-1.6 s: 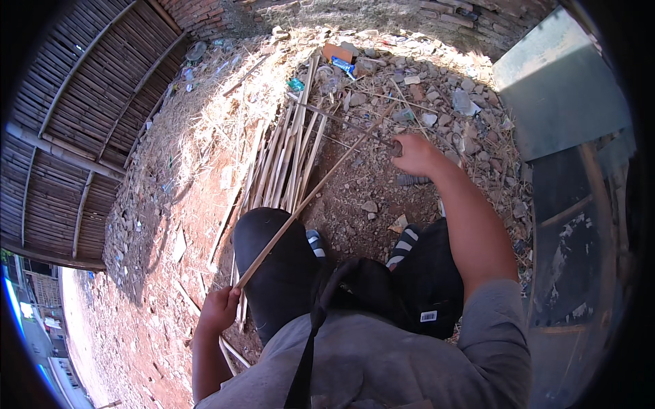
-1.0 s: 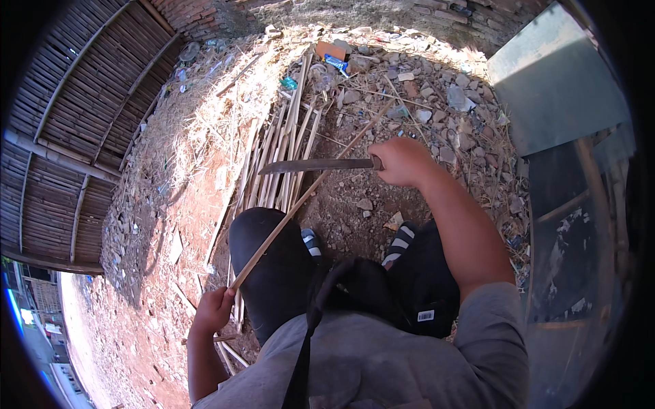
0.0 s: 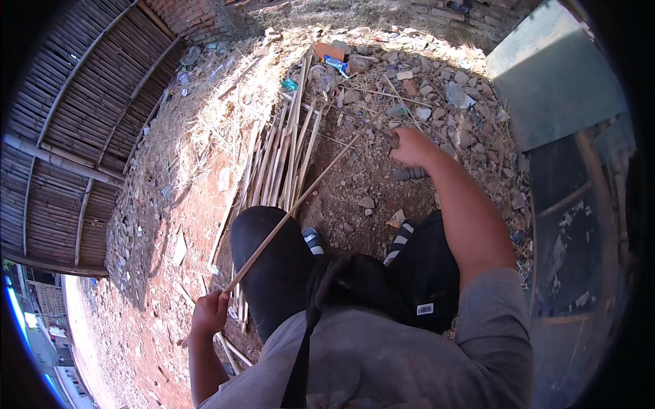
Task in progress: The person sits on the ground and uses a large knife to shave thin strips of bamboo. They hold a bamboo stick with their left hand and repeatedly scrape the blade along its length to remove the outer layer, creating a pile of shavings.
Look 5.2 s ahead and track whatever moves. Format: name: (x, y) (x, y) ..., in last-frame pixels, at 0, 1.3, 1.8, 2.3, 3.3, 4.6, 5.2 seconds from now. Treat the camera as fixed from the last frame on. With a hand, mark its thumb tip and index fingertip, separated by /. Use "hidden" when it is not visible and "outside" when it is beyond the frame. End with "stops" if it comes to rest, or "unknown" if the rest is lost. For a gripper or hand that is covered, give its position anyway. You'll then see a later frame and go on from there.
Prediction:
long bamboo strip: (289, 214) (295, 208) (298, 210) (290, 206) (302, 208) (294, 200) (294, 198)
large machete-like knife: (360, 121) (302, 181) (294, 202) (317, 157) (298, 199) (311, 160) (347, 122)
left hand: (225, 294)/(223, 303) (249, 286)/(243, 296) (249, 286)/(244, 296) (247, 284)/(244, 296) (246, 286)/(241, 296) (244, 283)/(242, 296) (241, 280)/(243, 298)
right hand: (394, 152)/(393, 141) (354, 194)/(346, 184) (354, 193)/(348, 185) (363, 180)/(356, 171) (358, 190)/(349, 179) (366, 174)/(362, 169) (378, 156)/(378, 144)

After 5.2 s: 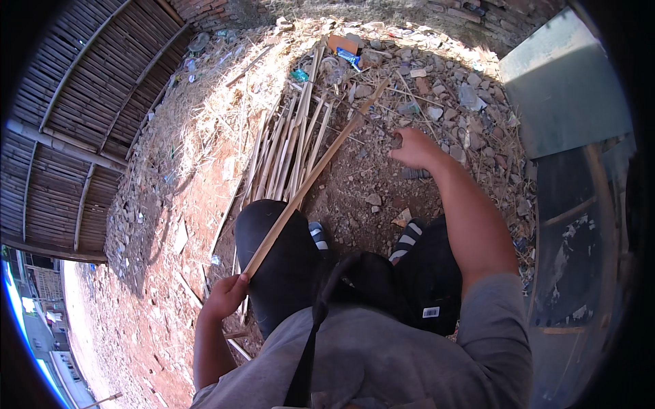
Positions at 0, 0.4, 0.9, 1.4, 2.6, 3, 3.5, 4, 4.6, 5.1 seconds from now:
large machete-like knife: (360, 118) (316, 162) (317, 167) (299, 196) (323, 170) (314, 184) (301, 199) (290, 214) (303, 175) (294, 196)
left hand: (244, 274)/(244, 293) (253, 280)/(242, 290) (258, 284)/(249, 293) (249, 277)/(250, 292) (257, 278)/(250, 290) stops
right hand: (390, 154)/(391, 141) (360, 181)/(367, 166) (362, 186)/(367, 173) (356, 194)/(355, 185) (372, 182)/(367, 175) (364, 192)/(359, 184) (355, 198)/(353, 193) (349, 197)/(346, 190) (354, 188)/(352, 180) (353, 188)/(349, 179)

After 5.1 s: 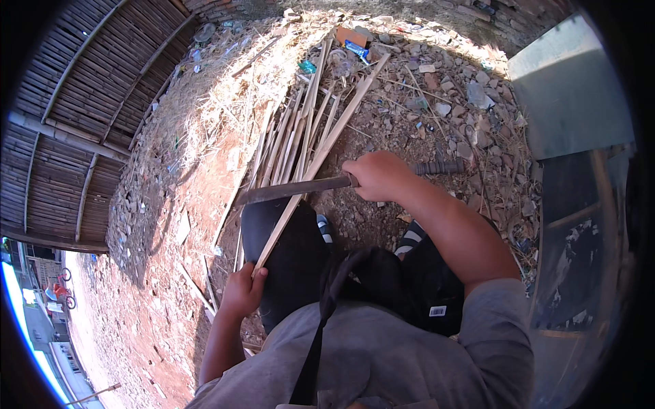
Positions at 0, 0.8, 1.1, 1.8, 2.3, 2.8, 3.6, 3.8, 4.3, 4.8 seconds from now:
long bamboo strip: (308, 178) (317, 176) (321, 177) (324, 179) (327, 174) (324, 174) (319, 178) (323, 171) (319, 173) (321, 176)
large machete-like knife: (304, 187) (323, 156) (362, 105) (321, 177) (349, 126) (338, 140) (347, 123) (323, 159) (343, 139) (359, 116)
left hand: (264, 269)/(254, 277) (264, 270)/(252, 278) (261, 268)/(252, 277) (259, 270)/(254, 280) (255, 269)/(252, 282) (249, 274)/(249, 290) (251, 267)/(251, 284) (255, 271)/(254, 286) (258, 267)/(253, 281) (257, 267)/(250, 281)
right hand: (365, 181)/(360, 172) (382, 170)/(377, 163) (401, 146)/(398, 134) (382, 180)/(380, 170) (395, 160)/(400, 146) (388, 165)/(388, 148) (387, 157)/(387, 146) (377, 178)/(376, 164) (387, 167)/(386, 158) (397, 153)/(397, 145)

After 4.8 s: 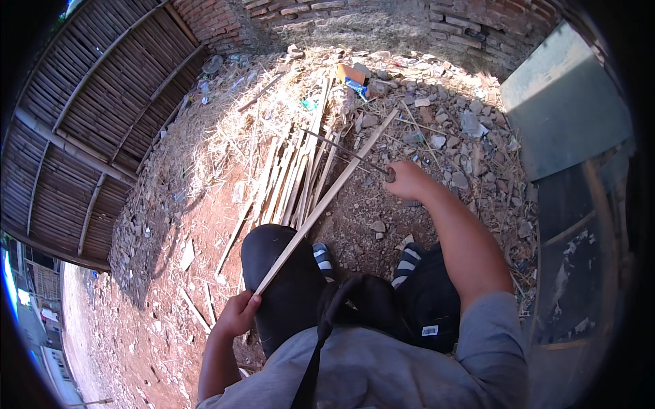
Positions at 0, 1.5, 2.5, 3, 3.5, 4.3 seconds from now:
long bamboo strip: (317, 212) (311, 230) (302, 215) (306, 214) (310, 217) (311, 218)
large machete-like knife: (351, 154) (319, 208) (347, 152) (339, 157) (323, 186) (367, 144)
left hand: (259, 295)/(252, 308) (265, 309)/(249, 308) (256, 295)/(249, 307) (253, 295)/(249, 309) (253, 296)/(250, 313) (250, 304)/(247, 322)
right hand: (387, 187)/(387, 180) (371, 211)/(381, 201) (368, 193)/(372, 183) (368, 192)/(374, 183) (367, 209)/(369, 198) (390, 184)/(393, 178)

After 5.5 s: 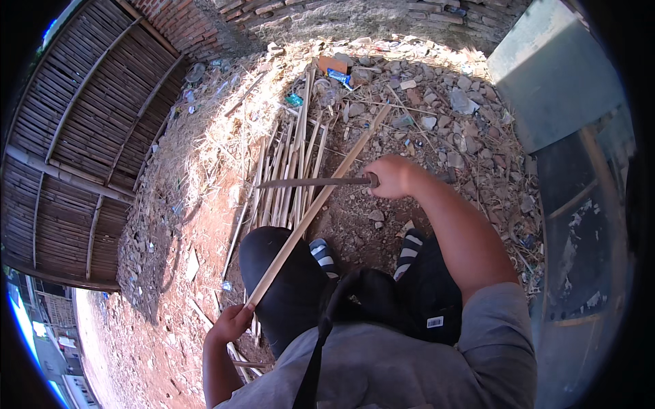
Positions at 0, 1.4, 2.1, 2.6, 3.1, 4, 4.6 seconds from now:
large machete-like knife: (321, 182) (360, 133) (307, 209) (294, 219) (319, 171) (320, 178) (305, 212)
left hand: (251, 305)/(250, 323) (252, 301)/(251, 318) (260, 305)/(255, 318) (262, 297)/(257, 310) stops
right hand: (374, 190)/(375, 179) (385, 173)/(386, 163) (362, 208)/(363, 195) (346, 218)/(347, 207) (360, 203)/(360, 187) (364, 200)/(362, 192) (362, 204)/(361, 198)

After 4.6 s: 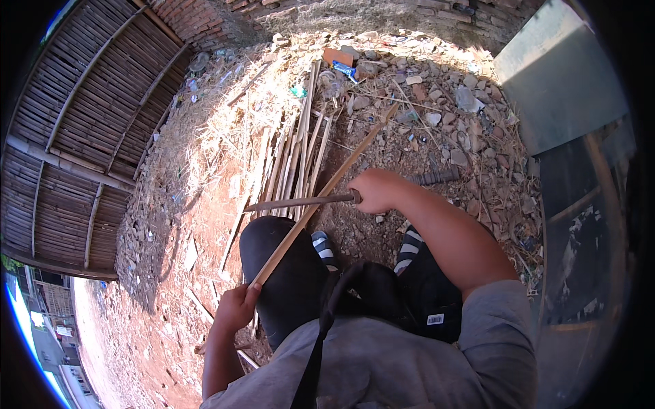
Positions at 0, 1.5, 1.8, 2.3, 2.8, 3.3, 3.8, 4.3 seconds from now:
long bamboo strip: (314, 206) (307, 196) (317, 199) (315, 193) (316, 196) (318, 192) stops
large machete-like knife: (308, 201) (317, 159) (344, 140) (345, 135) (332, 146) (332, 147) stops
right hand: (366, 195)/(365, 190) (359, 188)/(358, 176) (373, 176)/(372, 162) (375, 172)/(378, 156) (370, 177)/(372, 166) (374, 177)/(375, 162) stops

